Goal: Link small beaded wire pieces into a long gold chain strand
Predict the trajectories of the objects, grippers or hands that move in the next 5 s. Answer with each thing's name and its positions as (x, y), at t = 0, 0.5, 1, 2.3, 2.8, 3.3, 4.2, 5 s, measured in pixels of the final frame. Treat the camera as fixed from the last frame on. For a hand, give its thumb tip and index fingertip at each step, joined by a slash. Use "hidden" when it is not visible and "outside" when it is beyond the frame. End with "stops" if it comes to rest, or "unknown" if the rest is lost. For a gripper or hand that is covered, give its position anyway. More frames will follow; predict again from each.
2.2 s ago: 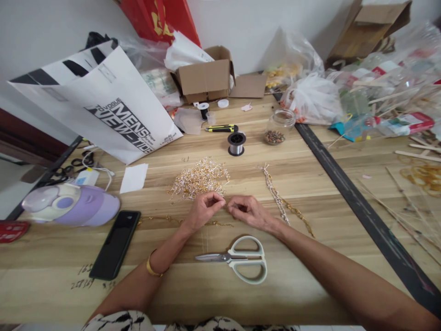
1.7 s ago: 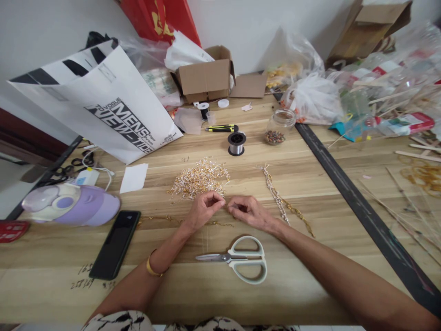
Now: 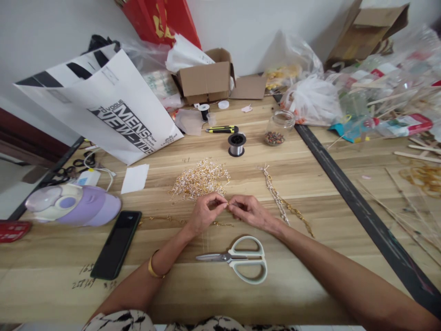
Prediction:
right hand: (229, 208)/(232, 214) (228, 208)/(230, 213) (227, 209)/(227, 212) (227, 207)/(228, 205) (228, 206)/(230, 206) (228, 205)/(230, 206) (230, 206)/(225, 205) (229, 207)/(229, 209)

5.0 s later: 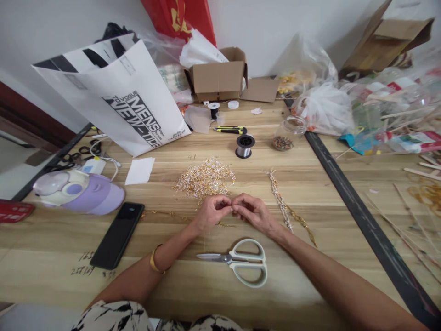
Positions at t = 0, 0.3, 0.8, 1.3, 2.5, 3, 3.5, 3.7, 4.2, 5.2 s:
left hand: (239, 208)/(236, 210) (237, 208)/(235, 209) (235, 205)/(234, 206) stops
right hand: (235, 208)/(234, 210) (237, 205)/(236, 207) (239, 201)/(238, 202) (239, 201)/(239, 201) (237, 204)/(237, 207) (236, 205)/(235, 208) (236, 205)/(235, 209) (236, 205)/(235, 208) (236, 205)/(235, 208) (236, 204)/(236, 204)

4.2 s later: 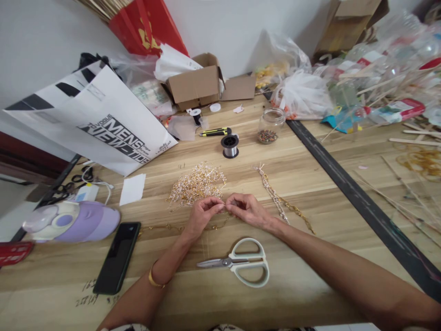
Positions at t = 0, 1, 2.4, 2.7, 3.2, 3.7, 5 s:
gold beaded chain strand: (178, 228) (179, 228) (179, 228) (179, 228) (180, 229) (176, 229) (196, 230)
left hand: (226, 206)/(225, 206) (226, 207)/(225, 207) (227, 207)/(227, 211) (226, 206)/(225, 210) (225, 207)/(225, 209) (216, 200)/(216, 203) (201, 193)/(200, 196)
right hand: (226, 207)/(227, 211) (226, 207)/(227, 206) (225, 206)/(227, 205) (228, 201)/(228, 206) (224, 210)/(227, 210) (226, 212)/(229, 212) (225, 218)/(224, 220)

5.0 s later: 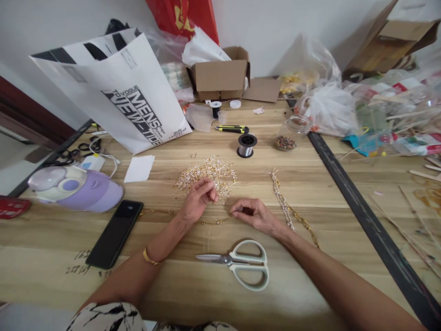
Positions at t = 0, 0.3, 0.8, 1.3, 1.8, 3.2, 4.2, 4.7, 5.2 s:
gold beaded chain strand: (201, 221) (201, 222) (203, 222) (187, 218) (185, 216) (180, 213) (183, 215) (182, 214) (176, 214)
left hand: (215, 185)/(212, 188) (217, 186)/(214, 190) (229, 199)/(228, 203) (234, 203)/(233, 208) (234, 211)/(231, 211) (234, 213)/(232, 217) (233, 205)/(231, 210) (230, 203)/(229, 206) (228, 200)/(227, 202)
right hand: (233, 215)/(231, 217) (232, 214)/(232, 217) (245, 197)/(237, 202) (237, 208)/(235, 207) (241, 200)/(241, 203) (245, 195)/(243, 196) (237, 207)/(234, 208) (238, 206)/(234, 208) (240, 201)/(239, 203)

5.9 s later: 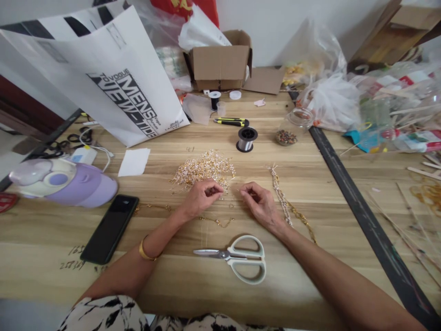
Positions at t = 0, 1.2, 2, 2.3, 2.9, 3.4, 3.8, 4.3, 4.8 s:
left hand: (222, 194)/(223, 195) (218, 189)/(220, 188) (222, 194)/(230, 192) (222, 192)/(224, 192) (224, 194)/(224, 195) (219, 188)/(221, 190) (221, 187)/(221, 184) (223, 189)/(223, 188) (226, 201)/(232, 204)

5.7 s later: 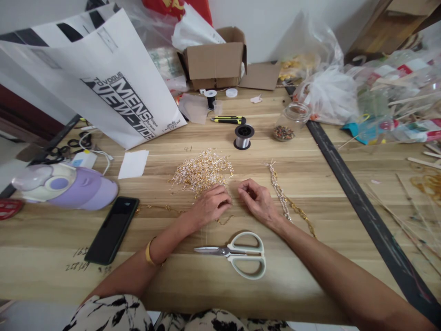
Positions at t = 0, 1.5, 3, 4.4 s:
left hand: (232, 204)/(231, 206) (233, 211)/(228, 211) (226, 213)/(224, 218) (224, 201)/(226, 202)
right hand: (240, 191)/(240, 194) (240, 191)/(240, 193) (247, 181)/(246, 183) (244, 185)/(243, 186)

